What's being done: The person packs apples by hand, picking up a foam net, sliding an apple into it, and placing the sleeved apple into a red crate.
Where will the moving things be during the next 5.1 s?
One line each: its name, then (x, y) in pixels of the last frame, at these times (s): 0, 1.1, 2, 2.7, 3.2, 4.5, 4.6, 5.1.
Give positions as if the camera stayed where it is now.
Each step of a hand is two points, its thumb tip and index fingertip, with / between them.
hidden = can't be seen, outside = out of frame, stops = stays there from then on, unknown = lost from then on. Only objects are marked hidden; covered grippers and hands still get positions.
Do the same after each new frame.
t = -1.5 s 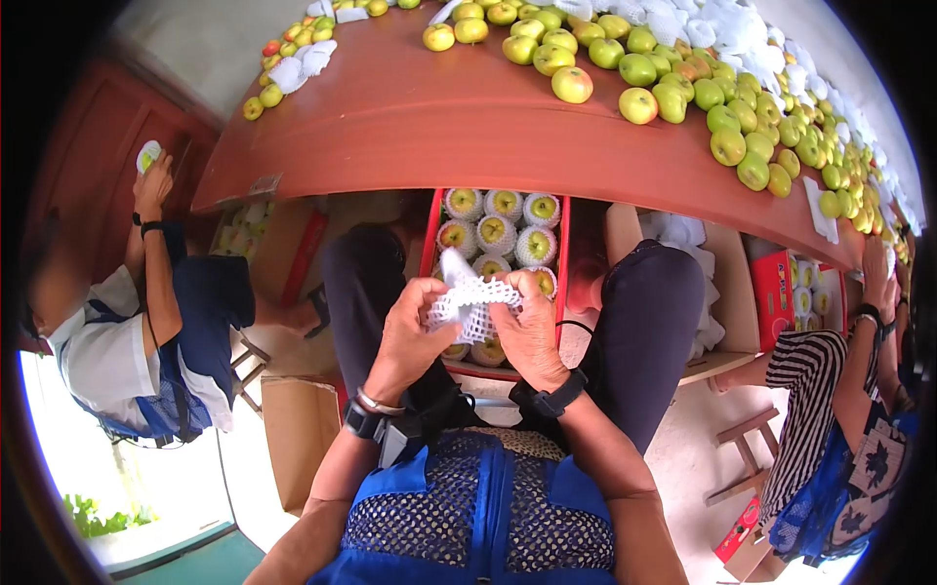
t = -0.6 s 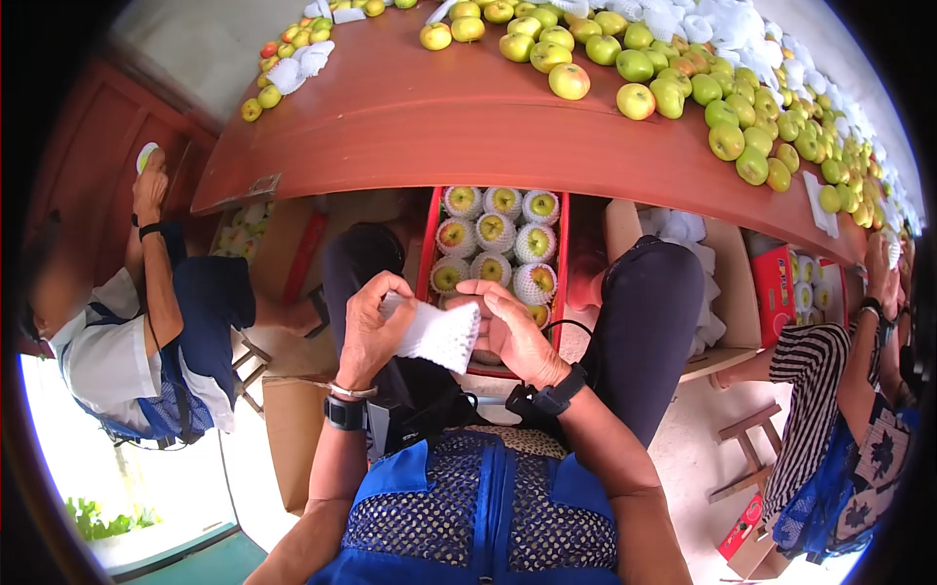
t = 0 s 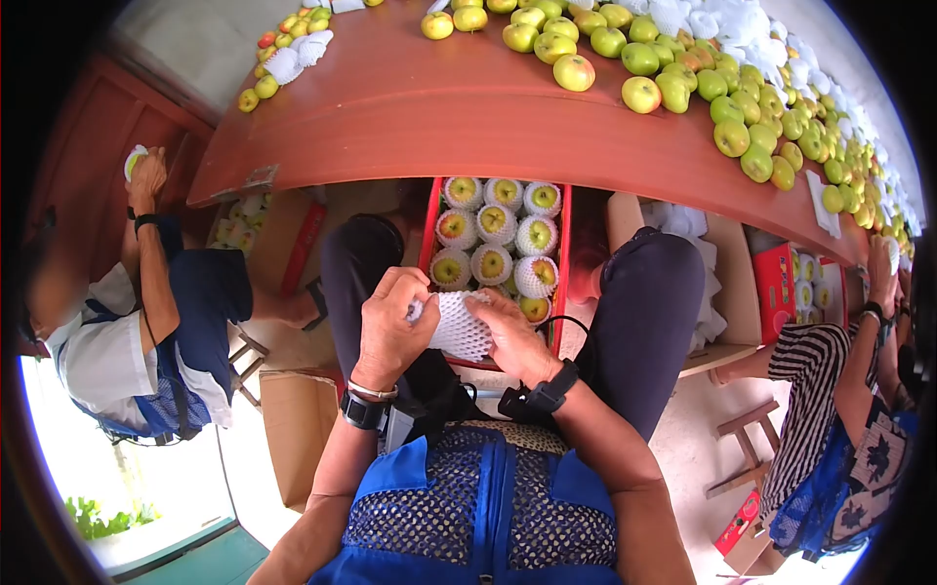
white foam net sleeve: (457, 323) (451, 316) (460, 307) (472, 287) (468, 296) (385, 235) (390, 231) (406, 243)
yellow-green apple with red blush: (574, 73) (574, 73) (574, 73) (574, 73) (574, 73) (572, 70) (575, 72) (539, 70)
left hand: (431, 297)/(422, 297) (426, 280)/(437, 292) (411, 272)/(419, 281) (417, 280)/(418, 274) (441, 302)/(450, 287) (382, 260)/(385, 229) (384, 253)/(389, 224) (403, 266)/(406, 232)
right hand: (470, 298)/(457, 301) (464, 286)/(476, 280) (483, 272)/(489, 271) (515, 259)/(515, 261) (493, 270)/(504, 264) (559, 78)/(604, 63) (555, 81)/(596, 69) (550, 75)/(553, 55)

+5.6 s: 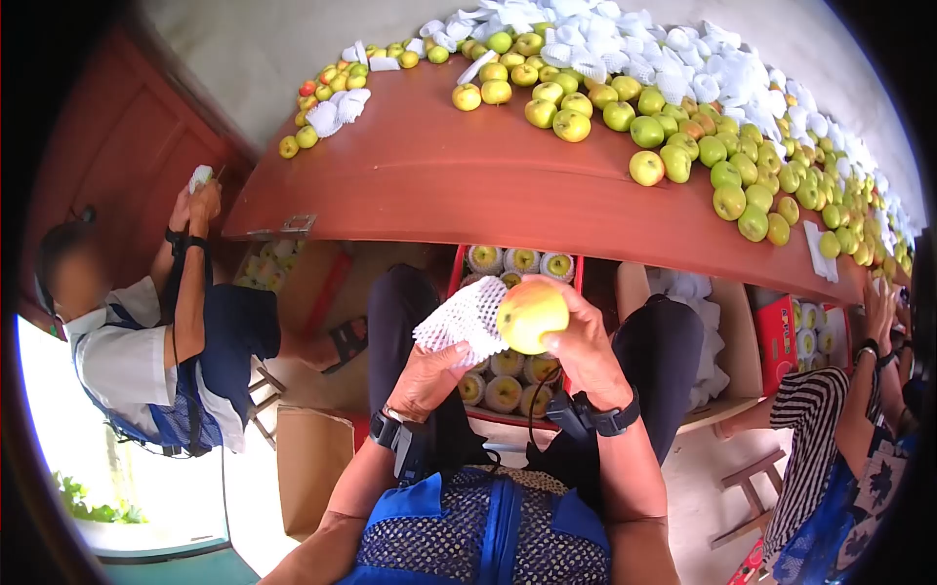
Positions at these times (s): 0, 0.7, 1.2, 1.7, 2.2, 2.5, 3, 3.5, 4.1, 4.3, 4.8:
white foam net sleeve: (463, 322) (463, 338) (474, 333) (473, 324) (472, 330) (485, 326) (484, 333) (480, 356) (488, 373) (486, 373) (484, 351)
yellow-green apple with red blush: (531, 316) (506, 333) (501, 330) (499, 320) (498, 326) (512, 315) (494, 326) (481, 335) (486, 355) stops
left hand: (471, 345)/(475, 299) (436, 334)/(473, 315) (473, 343)/(479, 315) (482, 346)/(479, 313) (475, 340)/(483, 318) (457, 336)/(468, 318) (503, 364)/(488, 310) (476, 356)/(484, 315) (467, 359)/(494, 338) (482, 369)/(497, 337) (500, 384)/(486, 307)
right hand: (542, 337)/(529, 281) (504, 362)/(506, 299) (511, 328)/(512, 299) (494, 348)/(505, 298) (489, 345)/(501, 305) (512, 315)/(509, 300) (494, 336)/(505, 304) (500, 352)/(503, 326) (501, 348)/(505, 341) (496, 352)/(499, 340) (498, 342)/(493, 339)

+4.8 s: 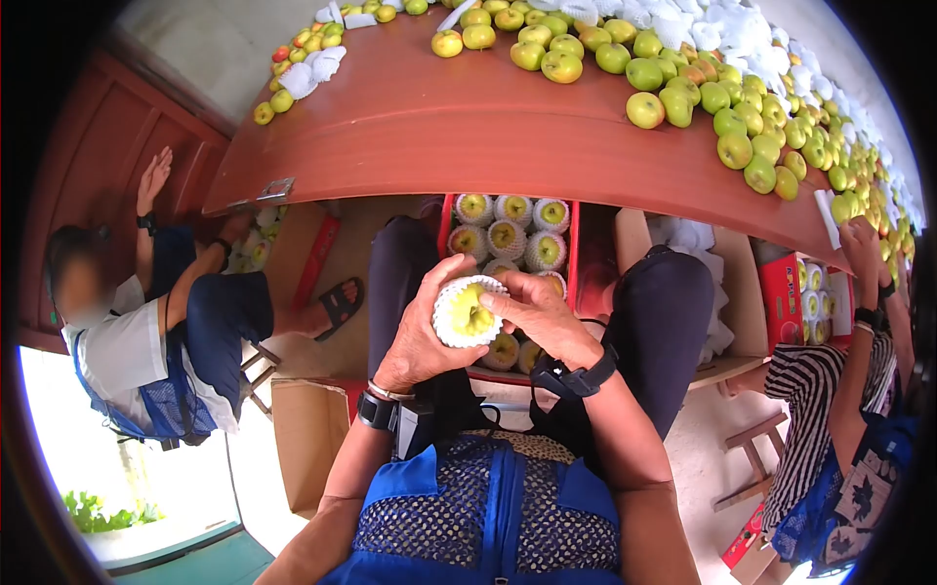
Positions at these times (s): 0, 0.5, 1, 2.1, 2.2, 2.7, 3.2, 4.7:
white foam net sleeve: (468, 312) (472, 313) (447, 290) (481, 328) (481, 325) (490, 323) (450, 296) (461, 306)
yellow-green apple with red blush: (470, 310) (473, 310) (432, 278) (462, 317) (463, 315) (479, 313) (441, 296) (475, 311)
left hand: (487, 347)/(468, 262) (490, 348)/(474, 280) (454, 305)/(445, 255) (481, 342)/(498, 287) (482, 340)/(498, 286) (496, 327)/(501, 277) (401, 269)/(446, 263) (452, 296)/(473, 283)
right hand: (483, 301)/(479, 297) (482, 301)/(484, 307) (488, 294)/(492, 254) (498, 305)/(462, 287) (501, 302)/(462, 290) (496, 290)/(463, 287) (515, 278)/(514, 270) (468, 329)/(473, 274)

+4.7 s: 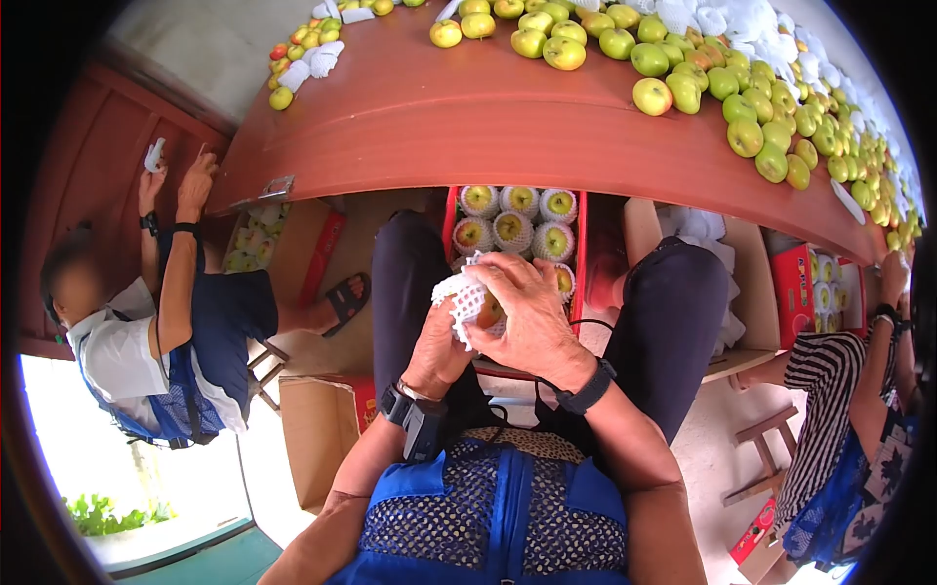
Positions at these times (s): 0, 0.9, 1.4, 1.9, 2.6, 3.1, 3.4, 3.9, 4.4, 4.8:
white foam net sleeve: (466, 303) (457, 287) (491, 304) (500, 292) (436, 358) (445, 369) (454, 357) (482, 334) (487, 329) (475, 315)
yellow-green apple with red blush: (480, 307) (463, 281) (485, 304) (500, 295) (437, 359) (445, 368) (454, 359) (481, 333) (487, 328) (473, 314)
left hand: (456, 292)/(478, 278) (415, 281)/(467, 255) (499, 340)/(482, 242) (454, 271)/(498, 263) (424, 331)/(445, 331) (439, 345)/(462, 345) (434, 334)/(460, 335) (434, 293)/(453, 307) (450, 276)/(461, 282) (462, 303)/(465, 284)
right hand: (473, 327)/(476, 270) (462, 329)/(494, 242) (521, 252)/(470, 264) (537, 257)/(494, 258) (416, 383)/(427, 320) (440, 367)/(447, 345) (452, 332)/(465, 311) (479, 332)/(485, 316) (487, 327)/(491, 315) (474, 317)/(478, 308)

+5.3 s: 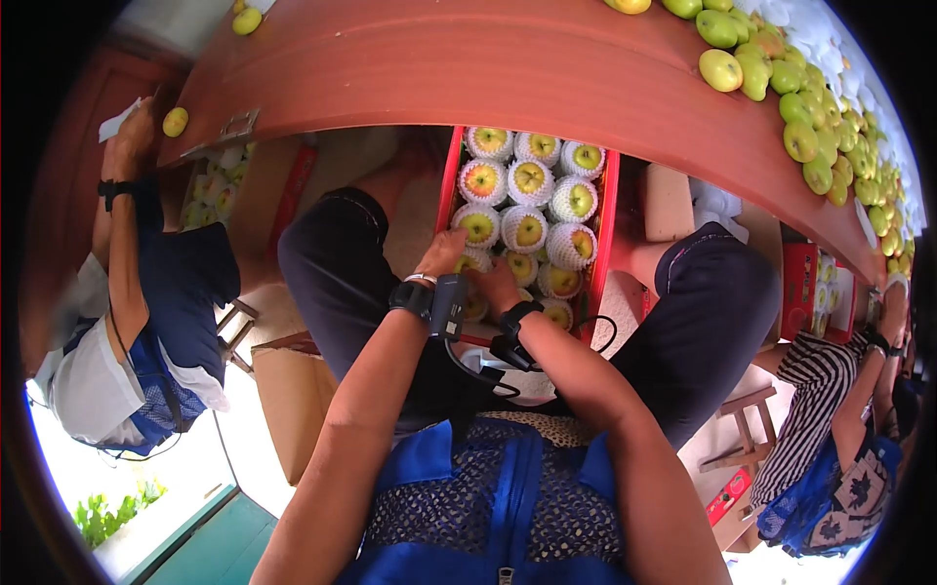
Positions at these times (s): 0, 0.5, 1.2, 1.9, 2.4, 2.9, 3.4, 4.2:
left hand: (458, 248)/(462, 241) (456, 284)/(462, 279) (452, 277)/(452, 267) (445, 275)/(448, 265) (451, 289)/(452, 272) (451, 279)/(454, 267) (423, 255)/(433, 244) (375, 227)/(353, 197)
right hand: (464, 270)/(481, 257) (473, 271)/(489, 251) (481, 273)/(482, 257) (477, 273)/(484, 255) (480, 277)/(479, 261) (473, 278)/(477, 266) (700, 231)/(702, 215) (698, 323)/(702, 304)

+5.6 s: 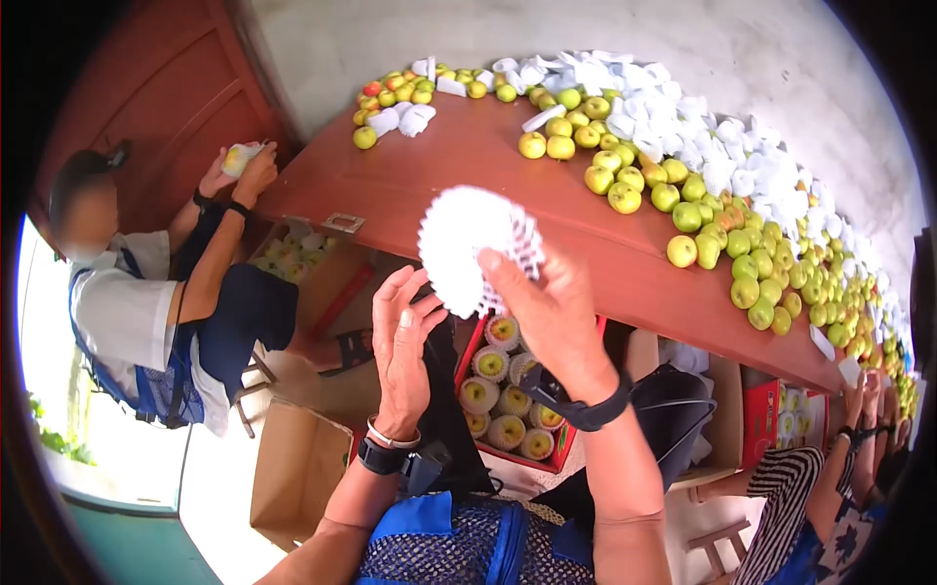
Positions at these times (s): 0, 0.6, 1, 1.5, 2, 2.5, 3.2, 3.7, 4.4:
white foam net sleeve: (477, 250) (536, 352) (531, 356) (499, 361) (438, 342) (424, 324) (451, 345) (533, 388) (542, 389)
left hand: (417, 311)/(412, 273) (516, 371)/(513, 342) (502, 363)/(508, 345) (444, 334)/(460, 329) (431, 343)/(424, 332) (387, 325)/(391, 319) (427, 337)/(452, 323) (514, 364)/(517, 346) (509, 371)/(507, 362)
right hand: (487, 262)/(482, 234) (567, 343)/(545, 341) (563, 345)/(543, 339) (536, 334)/(516, 332) (464, 337)/(454, 333) (488, 329)/(475, 336) (497, 331)/(471, 327) (555, 394)/(563, 386) (566, 392)/(575, 377)

